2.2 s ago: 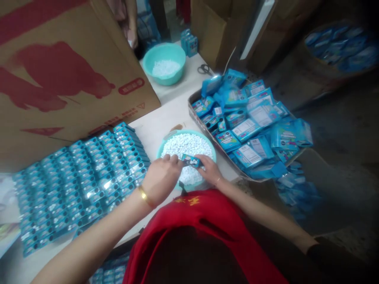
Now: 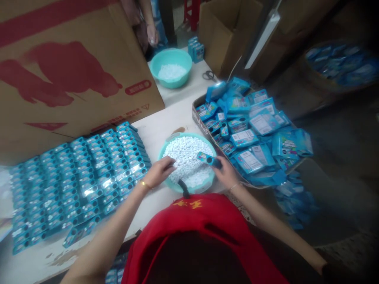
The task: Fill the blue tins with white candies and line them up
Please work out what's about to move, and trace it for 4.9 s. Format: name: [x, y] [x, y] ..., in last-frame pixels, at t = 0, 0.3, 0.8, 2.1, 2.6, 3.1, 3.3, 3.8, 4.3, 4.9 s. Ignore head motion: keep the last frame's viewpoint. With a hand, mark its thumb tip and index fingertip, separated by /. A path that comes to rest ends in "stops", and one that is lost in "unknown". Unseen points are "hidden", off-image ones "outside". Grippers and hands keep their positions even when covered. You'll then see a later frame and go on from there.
narrow metal scoop: [184, 165] [189, 162] [175, 163] [180, 162] [186, 171] [191, 163] [192, 161] [188, 166] [186, 162] [177, 162]
blue candy tin: [208, 159] [199, 161] [206, 160] hidden [210, 160] [199, 163] [199, 164] [210, 159] [201, 161] [206, 159]
left hand: [175, 168]/[177, 164] [181, 166]/[181, 166] [170, 167]/[170, 168] [173, 167]/[174, 167] [181, 174]/[182, 172] [181, 167]/[183, 170] [181, 165]/[184, 169] [187, 169]/[189, 167] [178, 168]/[179, 165] [173, 166]/[174, 166]
right hand: [214, 167]/[214, 159] [207, 168]/[203, 159] [212, 167]/[210, 158] unknown

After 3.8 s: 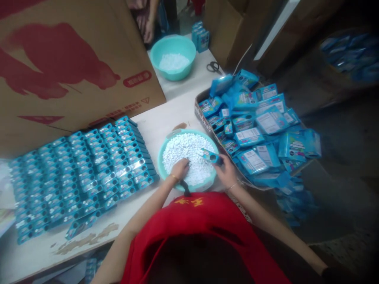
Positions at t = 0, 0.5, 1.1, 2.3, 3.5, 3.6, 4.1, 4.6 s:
narrow metal scoop: [189, 163] [188, 162] [178, 160] [193, 161] [155, 123] [164, 150] [182, 170] [185, 167]
blue candy tin: [212, 157] [202, 158] [208, 157] [198, 163] [138, 118] stops
blue candy tin: hidden hidden hidden hidden hidden hidden [213, 193] [214, 168]
left hand: [188, 167]/[190, 165] [179, 167]/[181, 164] [174, 164]/[174, 164] [184, 170]/[186, 161] [145, 130]/[148, 127] [154, 154]/[157, 153] [183, 174]/[183, 172] [180, 173]/[181, 167]
right hand: [215, 164]/[217, 156] [211, 166]/[208, 157] [213, 164]/[214, 156] [205, 169]/[204, 160] unknown

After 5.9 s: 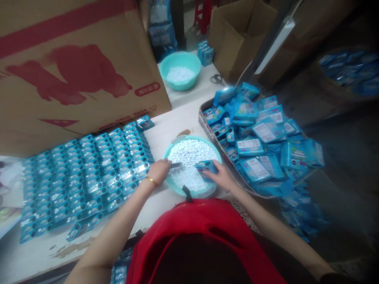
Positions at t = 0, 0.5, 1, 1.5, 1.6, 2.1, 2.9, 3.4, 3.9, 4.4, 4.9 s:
narrow metal scoop: [176, 165] [190, 168] [196, 167] [186, 166] [192, 167] [189, 168] [189, 170] [191, 168] [200, 164] [195, 170] [196, 166]
blue candy tin: [207, 166] [214, 166] [200, 166] [210, 167] [210, 169] [207, 170] [215, 163] [213, 162] [205, 166] [218, 161] [206, 165]
left hand: [169, 167]/[171, 168] [186, 170]/[186, 168] [188, 169]/[187, 171] [182, 169]/[184, 169] [191, 169]/[192, 168] [180, 170]/[183, 166] [186, 173]/[187, 172] [182, 171]/[184, 167] [188, 167]/[189, 169] [196, 173]/[197, 170] [187, 169]/[189, 169]
right hand: [205, 172]/[206, 166] [213, 172]/[216, 163] [206, 173]/[202, 163] [209, 173]/[212, 165] [210, 176]/[213, 167] [207, 175]/[208, 166] [212, 169]/[217, 160] [213, 168]/[216, 160] [207, 171]/[205, 161] [217, 166]/[221, 157] [209, 170]/[207, 161]

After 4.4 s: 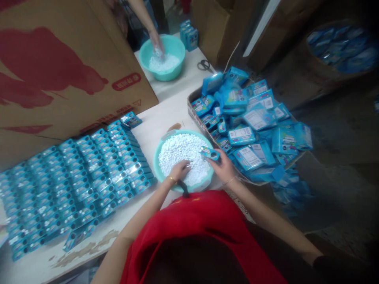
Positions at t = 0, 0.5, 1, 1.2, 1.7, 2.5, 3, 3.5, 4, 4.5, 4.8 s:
narrow metal scoop: [188, 166] [187, 163] [197, 157] [202, 158] [141, 119] [173, 179] [183, 170] [188, 166] [186, 163] [176, 158] [184, 163]
blue candy tin: [210, 155] [198, 160] [202, 163] [199, 163] [142, 124] [138, 126] stops
blue candy tin: [242, 135] [242, 135] [242, 135] [242, 135] [235, 137] [212, 166] [220, 198] [216, 173] [201, 163] [204, 159] [210, 156]
left hand: [190, 168]/[191, 165] [179, 168]/[180, 167] [188, 168]/[189, 152] [194, 165]/[195, 159] [138, 127]/[136, 123] [164, 183]/[166, 184] [183, 173]/[184, 173] [183, 168]/[183, 165] [177, 168]/[178, 166] [168, 164]/[169, 163] [185, 165]/[186, 163]
right hand: [209, 160]/[213, 151] [202, 165]/[199, 156] [200, 166]/[198, 157] [200, 167]/[199, 153] [237, 145]/[232, 129] [222, 160]/[216, 155] [222, 188]/[216, 181] [220, 175]/[219, 163] [202, 168]/[203, 160] [206, 165]/[208, 157] [212, 163]/[216, 153]

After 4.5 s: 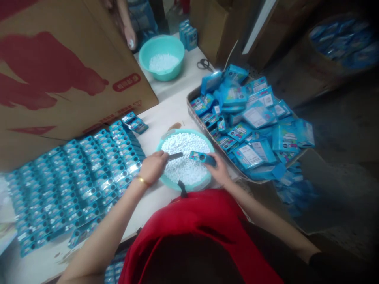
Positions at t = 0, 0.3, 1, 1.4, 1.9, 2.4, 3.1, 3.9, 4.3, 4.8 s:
narrow metal scoop: [175, 156] [184, 162] [187, 159] [174, 155] [185, 162] [188, 159] [183, 157] [188, 160] [174, 156] [187, 159]
blue candy tin: [203, 158] [208, 154] [196, 158] [201, 156] [208, 153] [197, 157] [206, 153] [196, 158] [203, 154] [209, 150]
left hand: [167, 162]/[168, 162] [184, 164]/[186, 162] [178, 163]/[180, 164] [166, 161]/[168, 161] [183, 164]/[184, 160] [178, 163]/[178, 164] [182, 160]/[184, 158] [178, 162]/[178, 164] [167, 159]/[166, 161] [184, 161]/[185, 158]
right hand: [205, 164]/[207, 156] [211, 161]/[215, 152] [202, 164]/[199, 155] [206, 163]/[205, 154] [210, 161]/[215, 152] [204, 164]/[201, 155] [210, 161]/[212, 151] [203, 164]/[199, 155] [207, 162]/[206, 153] [210, 159]/[215, 150]

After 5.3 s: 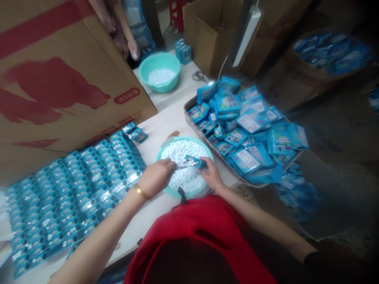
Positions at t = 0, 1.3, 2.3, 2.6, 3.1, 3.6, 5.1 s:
narrow metal scoop: [184, 166] [138, 132] [187, 170] [186, 169] [185, 168] [172, 165] [179, 168]
blue candy tin: [196, 163] [132, 133] stops
blue candy tin: [224, 148] [203, 128] [213, 201] [211, 168] [193, 166] [204, 160] [202, 159]
left hand: [173, 171]/[174, 171] [140, 139]/[136, 138] [187, 172]/[189, 169] [179, 173]/[181, 169] [176, 173]/[178, 173] [168, 169]/[170, 169] [174, 173]/[178, 171]
right hand: [202, 169]/[199, 160] [198, 128]/[206, 125] [214, 192]/[204, 182] [211, 175]/[213, 165] [199, 171]/[193, 162] [205, 166]/[206, 156] [204, 166]/[204, 156]

